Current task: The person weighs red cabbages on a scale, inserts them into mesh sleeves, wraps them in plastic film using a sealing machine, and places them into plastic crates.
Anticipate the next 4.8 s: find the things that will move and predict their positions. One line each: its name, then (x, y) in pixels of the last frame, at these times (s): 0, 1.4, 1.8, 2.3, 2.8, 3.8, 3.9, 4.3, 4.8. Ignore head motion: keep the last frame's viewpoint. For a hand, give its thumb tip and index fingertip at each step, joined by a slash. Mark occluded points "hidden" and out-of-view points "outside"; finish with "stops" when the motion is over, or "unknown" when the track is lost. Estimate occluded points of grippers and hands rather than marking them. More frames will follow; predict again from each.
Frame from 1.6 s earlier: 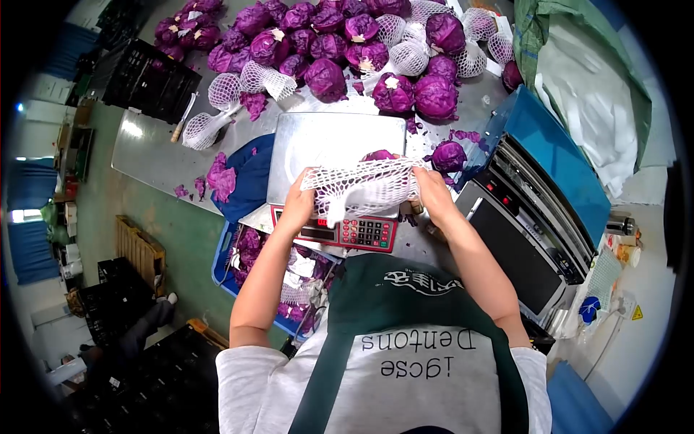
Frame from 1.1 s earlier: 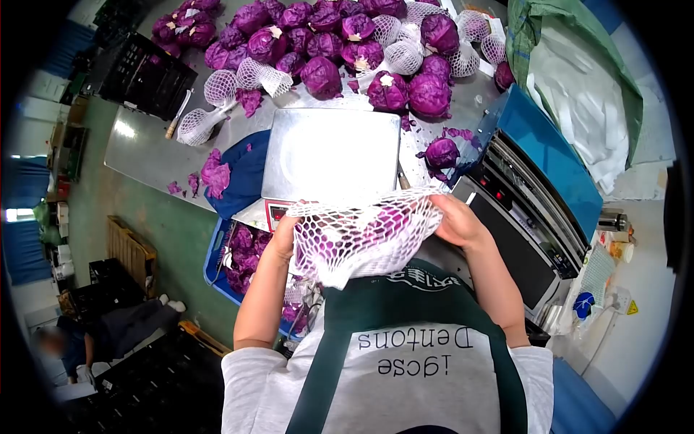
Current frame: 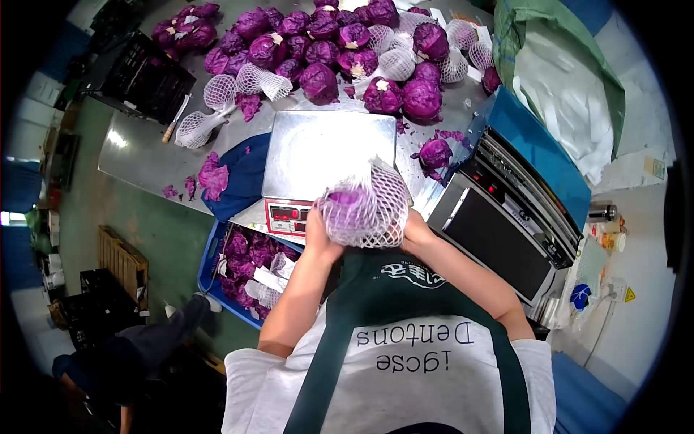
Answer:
red cabbages in white mesh sleeve: (364, 209) (324, 164) (325, 157) (334, 160) (339, 160) (339, 164) (339, 164) (343, 164) (333, 161)
left hand: (328, 194)/(348, 186) (317, 187)/(309, 187) (322, 187)/(312, 184) (328, 191)/(326, 186) (307, 186)/(317, 183) (258, 165)/(264, 161) (270, 149)/(274, 143) (328, 174)/(331, 153) (298, 197)/(292, 186)
right hand: (385, 205)/(375, 202) (356, 170)/(348, 161) (329, 159)/(326, 126) (330, 181)/(326, 171) (326, 190)/(329, 177) (376, 224)/(368, 210) (389, 203)/(380, 193) (357, 149)/(353, 143) (308, 171)/(311, 145)

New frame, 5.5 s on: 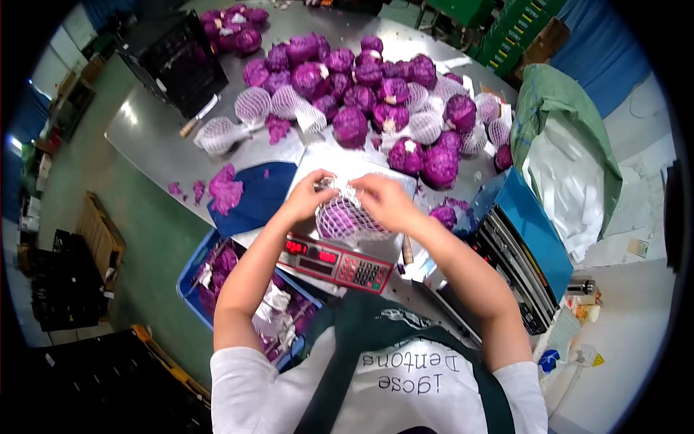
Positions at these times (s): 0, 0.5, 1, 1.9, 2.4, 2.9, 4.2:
red cabbages in white mesh sleeve: (351, 215) (361, 216) (407, 225) (555, 249) (555, 249) (555, 249) (489, 327)
clear plastic film sheet: hidden hidden hidden hidden (534, 278) (589, 236) (501, 324)
left hand: (333, 191)/(333, 180) (273, 217)/(277, 212) (390, 209)/(375, 186) (554, 223)/(554, 215) (516, 249)/(519, 251) (583, 205)/(590, 197) (482, 301)/(464, 331)
right hand: (359, 197)/(353, 185) (421, 201)/(424, 184) (417, 248)/(423, 224) (563, 286)/(565, 275) (547, 305)/(546, 301) (597, 266)/(605, 252) (507, 332)/(482, 338)

